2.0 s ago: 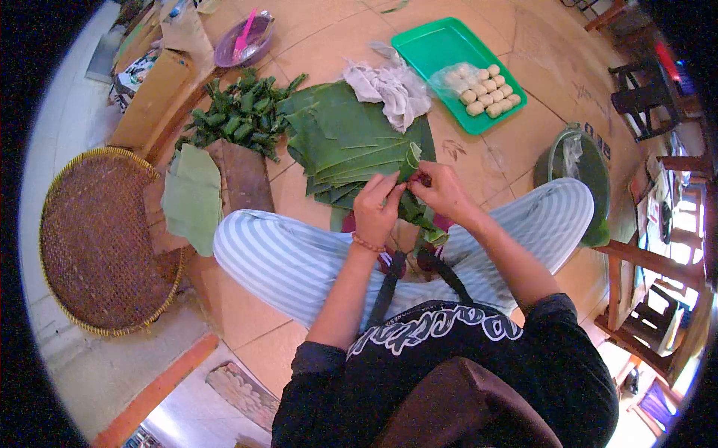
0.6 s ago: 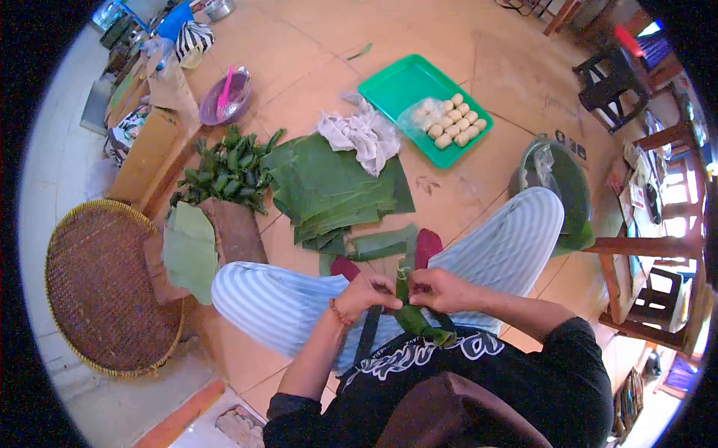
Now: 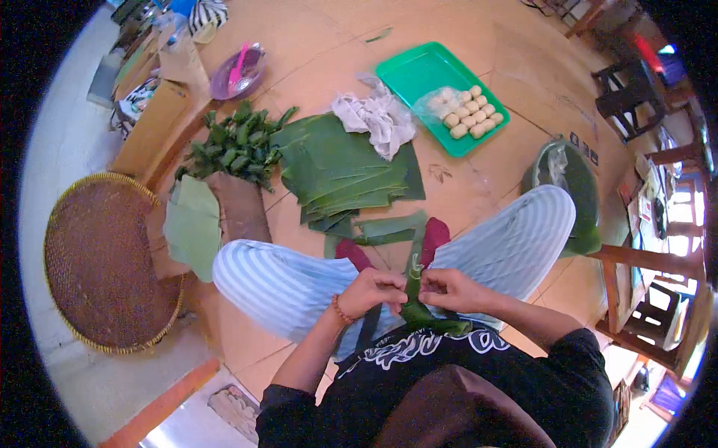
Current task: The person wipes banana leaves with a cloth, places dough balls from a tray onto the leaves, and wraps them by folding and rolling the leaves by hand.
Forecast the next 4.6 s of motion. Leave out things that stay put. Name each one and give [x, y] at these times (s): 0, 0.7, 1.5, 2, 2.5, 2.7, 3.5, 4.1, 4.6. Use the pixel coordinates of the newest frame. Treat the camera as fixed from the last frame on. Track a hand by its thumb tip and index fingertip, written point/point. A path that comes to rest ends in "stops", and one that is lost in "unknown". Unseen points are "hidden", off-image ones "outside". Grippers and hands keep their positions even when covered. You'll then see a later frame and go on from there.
small banana leaf parcel: [417, 310] [393, 285] hidden hidden hidden hidden hidden hidden hidden
white cloth: [377, 118] [377, 118] [363, 108] [314, 135] [376, 93] [389, 89] [355, 96] [356, 110] [324, 144]
banana leaf sheet: [340, 160] [340, 160] [340, 160] [340, 160] [340, 147] [329, 146] [272, 174] [183, 241] [183, 241]
left hand: [404, 300]/[405, 298] [380, 270]/[379, 261] [358, 196]/[352, 174] [363, 191]/[351, 172] [352, 178]/[351, 168] [309, 168]/[311, 167] [256, 205]/[258, 200] [172, 271]/[160, 279] [360, 188]/[345, 173]
right hand: [420, 300]/[417, 294] [400, 274]/[396, 265] [367, 124]/[369, 107] [327, 144]/[320, 125] [380, 85]/[380, 85] [381, 97]/[390, 87] [357, 95]/[362, 90] [366, 114]/[368, 104] [338, 153]/[327, 139]

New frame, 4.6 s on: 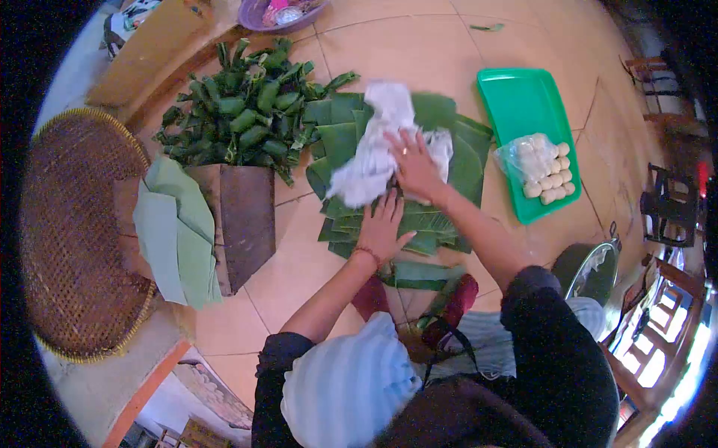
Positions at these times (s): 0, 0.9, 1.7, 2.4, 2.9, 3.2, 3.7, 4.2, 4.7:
white cloth: [381, 148] [473, 105] [413, 174] [539, 144] [349, 174] [404, 123] [445, 125] [459, 138] [459, 138]
banana leaf sheet: [158, 244] [158, 244] [158, 244] [158, 244] [158, 244] [158, 244] [158, 244] [159, 237] [158, 220]
banana leaf sheet: [432, 118] [432, 118] [432, 118] [412, 181] [412, 170] [378, 186] [389, 181] [393, 191] [393, 191]
left hand: [412, 230]/[399, 199] [419, 173]/[413, 143] [418, 217]/[410, 190] [361, 183]/[365, 177] [355, 209]/[357, 202] [356, 207]/[358, 199] [359, 215]/[359, 203] [156, 272]/[138, 269] [167, 249]/[145, 240]
right hand: [398, 169]/[390, 144] [486, 115]/[480, 113] [434, 201]/[428, 169] [545, 150]/[544, 142] [369, 193]/[367, 160] [412, 154]/[415, 131] [451, 149]/[462, 126] [484, 203]/[498, 187] [543, 219]/[556, 212]

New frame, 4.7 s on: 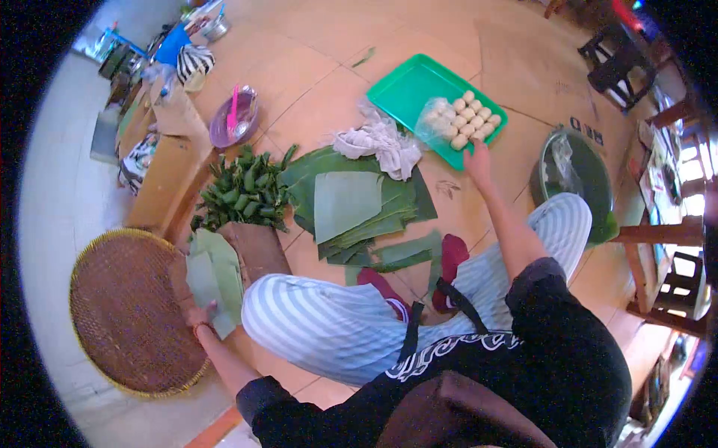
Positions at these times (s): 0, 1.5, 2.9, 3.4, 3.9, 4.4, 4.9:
banana leaf sheet: [205, 289] [143, 309] [324, 210] [301, 220] [320, 207] [346, 183] [365, 188]
banana leaf sheet: [346, 203] [346, 203] [346, 203] [344, 192] [349, 183] [354, 140] [375, 166]
clear plastic bag: [436, 120] [460, 150] [450, 129] [462, 142] stops
dough ball: hidden [454, 150] [306, 200] hidden hidden hidden [359, 183]
left hand: [214, 300]/[197, 299] [143, 312]/[135, 290] [291, 202]/[299, 193] [279, 209]/[280, 208] [303, 204]/[297, 200] [327, 189]/[330, 183] [351, 191]/[356, 183]
right hand: [466, 150]/[472, 137] [454, 151]/[457, 144] [439, 113]/[441, 99] [371, 199]/[386, 191] [373, 185]/[372, 179] [398, 108]/[395, 94] [428, 131]/[428, 121]

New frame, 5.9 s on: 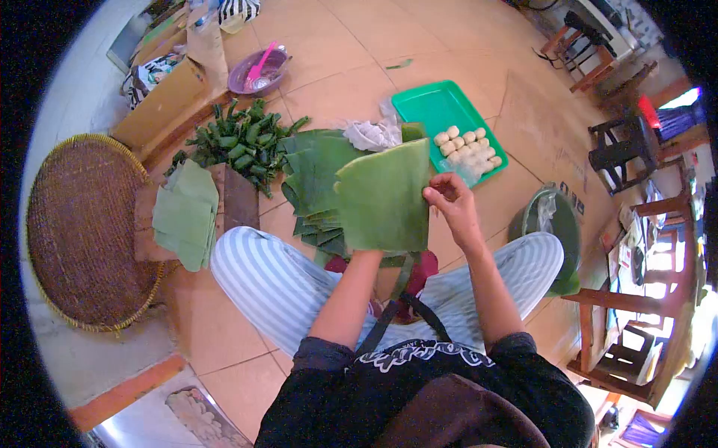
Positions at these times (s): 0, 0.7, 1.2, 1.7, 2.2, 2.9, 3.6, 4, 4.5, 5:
banana leaf sheet: [413, 132] [431, 144] hidden hidden hidden hidden hidden hidden hidden hidden
banana leaf sheet: [385, 199] [440, 187] [480, 192] [462, 181] [429, 173] [411, 206] [422, 250] [445, 261] [443, 263] [437, 272]
left hand: [386, 190]/[394, 188] [383, 187]/[395, 186] [423, 185]/[422, 181] [403, 179]/[406, 175] [405, 183]/[396, 172] [408, 214]/[375, 186] [398, 252]/[387, 223] [421, 261]/[410, 248] [409, 248]/[405, 246] [406, 266]/[405, 256]
right hand: [428, 190]/[433, 184] [430, 196]/[436, 194] [425, 196]/[433, 186] [421, 195]/[432, 185] [400, 222]/[408, 202] [396, 259]/[393, 225] [407, 276]/[395, 285] [426, 253]/[418, 252] [418, 249]/[420, 246] [426, 256]/[422, 253]

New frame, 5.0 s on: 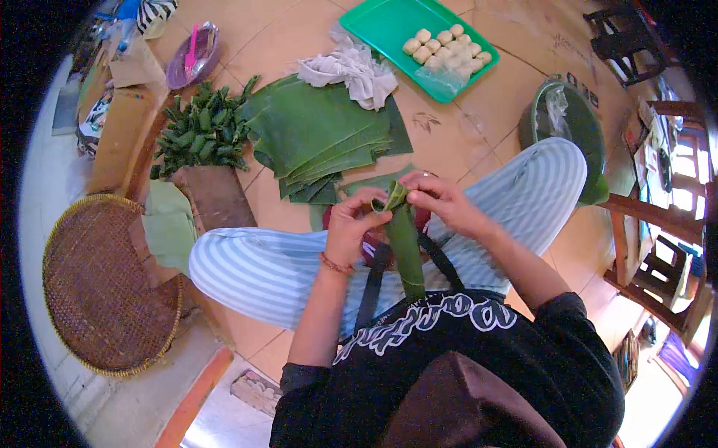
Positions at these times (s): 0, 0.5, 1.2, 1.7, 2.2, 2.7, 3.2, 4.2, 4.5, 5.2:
banana leaf sheet: [403, 240] [405, 242] [402, 244] [391, 229] [380, 214] [376, 223] [383, 232] [394, 234] stops
left hand: [387, 215]/[384, 203] [386, 210]/[383, 200] [377, 211]/[385, 203] [377, 198]/[378, 203] [360, 179]/[363, 184] [353, 185]/[351, 184] [361, 192]/[356, 188] [377, 203]/[374, 197] [374, 207]/[368, 202] [373, 194]/[372, 198]
right hand: [408, 198]/[404, 195] [407, 206]/[404, 193] [392, 211]/[391, 194] [393, 106]/[397, 110] [414, 117]/[418, 116] [386, 126]/[388, 122] [379, 191]/[385, 186] [389, 194]/[391, 191] stops

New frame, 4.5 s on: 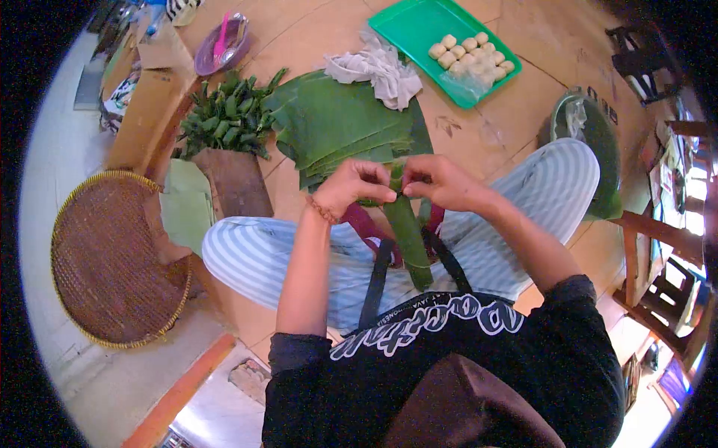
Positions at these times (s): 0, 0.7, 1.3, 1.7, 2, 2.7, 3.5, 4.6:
banana leaf sheet: [407, 230] [406, 231] [407, 231] [390, 145] [409, 151] [404, 190] [418, 282] [421, 274]
left hand: [392, 198]/[386, 193] [392, 186]/[390, 191] [404, 195]/[405, 189] [358, 153]/[359, 138] [392, 192]/[386, 158] [405, 191]/[402, 180] [410, 279]/[417, 258] [409, 261]/[410, 241]
right hand: [408, 191]/[407, 186] [407, 192]/[411, 183] [406, 190]/[406, 187] [407, 167]/[400, 157] [418, 150]/[414, 142] [416, 192]/[415, 182] [436, 266]/[429, 262] [432, 268]/[425, 255]

